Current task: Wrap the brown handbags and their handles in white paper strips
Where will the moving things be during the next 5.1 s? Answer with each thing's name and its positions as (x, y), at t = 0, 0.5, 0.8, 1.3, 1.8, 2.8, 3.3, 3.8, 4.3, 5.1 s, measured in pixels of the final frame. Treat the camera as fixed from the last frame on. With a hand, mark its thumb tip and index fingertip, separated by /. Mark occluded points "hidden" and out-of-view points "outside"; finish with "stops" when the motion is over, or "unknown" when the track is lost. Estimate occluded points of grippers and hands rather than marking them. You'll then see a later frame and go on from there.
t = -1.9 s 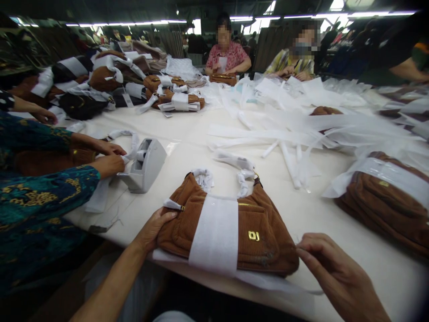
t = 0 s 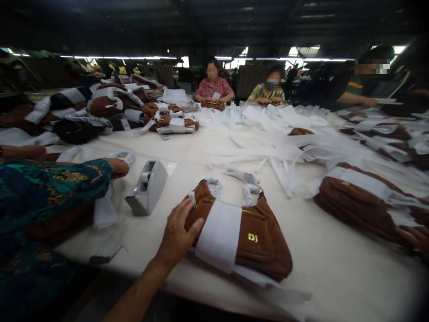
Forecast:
brown handbag with gold logo and white-wrapped straps: (236, 233) (233, 230) (231, 224) (229, 224) (229, 204) (214, 191) (215, 193) (213, 191) (211, 189) (208, 187)
small white wrapping paper piece: hidden hidden hidden hidden hidden (264, 220) (261, 222) (255, 214) (252, 199) (251, 209)
left hand: (200, 220)/(197, 203) (228, 262)/(233, 242) (213, 247)/(223, 231) (227, 260)/(241, 247) (203, 209)/(219, 205) (260, 228)/(261, 225) (252, 230)/(257, 215) (254, 226)/(256, 212) (250, 207)/(252, 204) (248, 209)/(246, 210)

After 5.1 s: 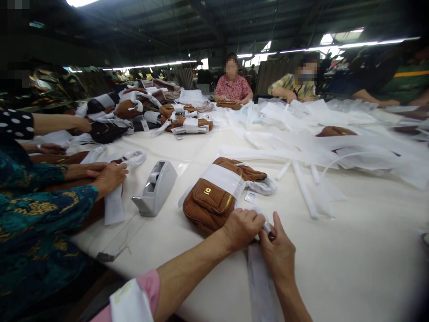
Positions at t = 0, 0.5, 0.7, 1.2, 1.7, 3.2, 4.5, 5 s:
small white wrapping paper piece: (265, 225) (257, 228) (257, 226) (258, 229) (256, 228) (250, 226) (253, 227) (250, 226)
left hand: (262, 225)/(259, 227) (254, 225)/(256, 227) (253, 227)/(255, 230) (251, 231)/(251, 234) (252, 228)/(251, 231) (245, 231)/(245, 235) (252, 226)/(250, 228) (251, 233)/(249, 236)
right hand: (261, 227)/(275, 214) (256, 228)/(263, 219) (254, 228)/(265, 217) (254, 232)/(258, 222) (252, 232)/(258, 221) (248, 234)/(255, 221) (251, 230)/(251, 217) (247, 229)/(244, 221)

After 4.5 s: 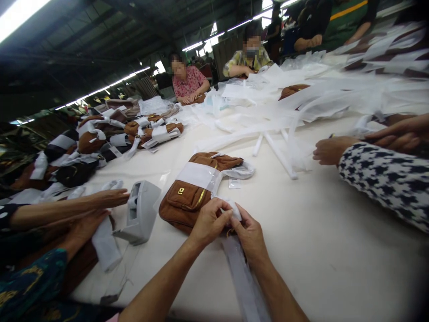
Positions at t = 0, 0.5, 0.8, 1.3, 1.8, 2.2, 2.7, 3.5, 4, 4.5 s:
brown handbag with gold logo and white-wrapped straps: (192, 190) (191, 190) (188, 190) (186, 193) (188, 194) (188, 195) (178, 199) (175, 200) (169, 203) (175, 208)
small white wrapping paper piece: (235, 212) (231, 212) (228, 216) (233, 215) (286, 203) stops
left hand: (231, 212)/(230, 214) (231, 219)/(230, 223) (214, 213)/(214, 220) (228, 214)/(226, 224) (221, 191)/(238, 203) (210, 181)/(233, 185) (205, 204)/(217, 201) (195, 209)/(199, 201) (196, 211)/(198, 203) (204, 231)/(211, 220)
right hand: (232, 216)/(233, 203) (228, 216)/(226, 209) (238, 211)/(225, 213) (236, 217)/(233, 210) (299, 196)/(312, 184) (235, 240)/(232, 225) (224, 222)/(222, 212) (205, 224)/(209, 208) (209, 215)/(202, 207) (200, 198)/(204, 190)

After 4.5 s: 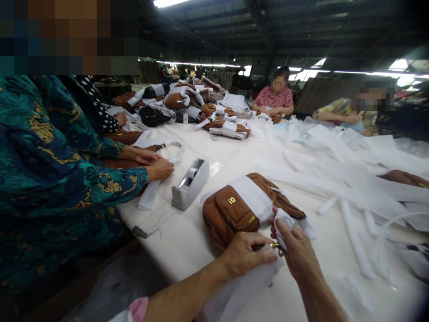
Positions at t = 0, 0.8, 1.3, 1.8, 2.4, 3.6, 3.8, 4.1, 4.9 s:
brown handbag with gold logo and white-wrapped straps: (241, 208) (244, 208) (253, 209) stops
left hand: (280, 259)/(280, 250) (285, 261)/(282, 232) (283, 253)/(276, 233) (285, 248)/(274, 231) (297, 245)/(281, 232) (271, 215)/(288, 222) (293, 237)/(295, 231) (304, 252)/(302, 244) (302, 252)/(300, 245)
right hand: (277, 221)/(273, 213) (291, 223)/(278, 218) (305, 219)/(280, 215) (301, 217)/(283, 213) (306, 224)/(293, 219) (295, 251)/(286, 236) (301, 254)/(291, 242) (310, 264)/(297, 252) (293, 258)/(290, 247)

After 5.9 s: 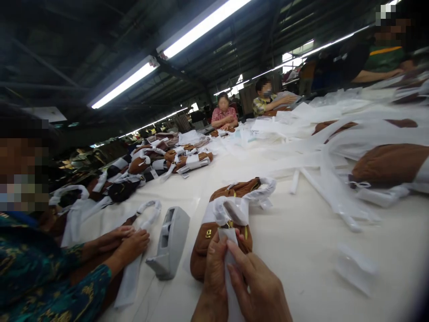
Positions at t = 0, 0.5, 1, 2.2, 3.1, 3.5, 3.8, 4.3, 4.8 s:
brown handbag with gold logo and white-wrapped straps: (219, 224) (219, 233) (218, 233) (219, 234) (216, 238) (219, 238) (219, 239) (219, 239) (215, 239)
small white wrapping paper piece: (355, 269) (355, 269) (355, 269) (333, 273) (277, 246) (271, 238) (266, 240) (268, 240) (288, 249)
left hand: (230, 237)/(232, 231) (256, 243)/(255, 241) (266, 246)/(265, 239) (259, 250)/(258, 247) (262, 262)/(264, 251) (262, 268)/(246, 237) (257, 263)/(248, 244) (262, 264)/(263, 251) (262, 264)/(261, 241)
right hand: (239, 279)/(233, 253) (267, 266)/(260, 246) (270, 246)/(262, 233) (345, 281)/(354, 278) (271, 244)/(265, 241) (278, 238)/(270, 231) (270, 238)/(265, 230) (271, 247)/(263, 243) (285, 264)/(289, 266)

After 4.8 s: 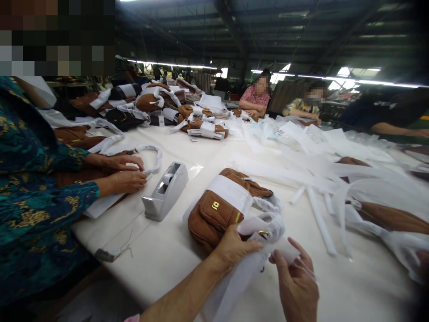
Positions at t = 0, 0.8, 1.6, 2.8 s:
brown handbag with gold logo and white-wrapped straps: (223, 208) (226, 208) (234, 210) (228, 208)
small white wrapping paper piece: (280, 243) (278, 234) (292, 242) (289, 240)
left hand: (270, 248)/(268, 229) (280, 255)/(275, 241) (281, 256)/(269, 248) (270, 251)/(261, 242)
right hand: (277, 254)/(274, 255) (288, 259)/(281, 261) (289, 250)/(279, 250) (294, 266)/(283, 266)

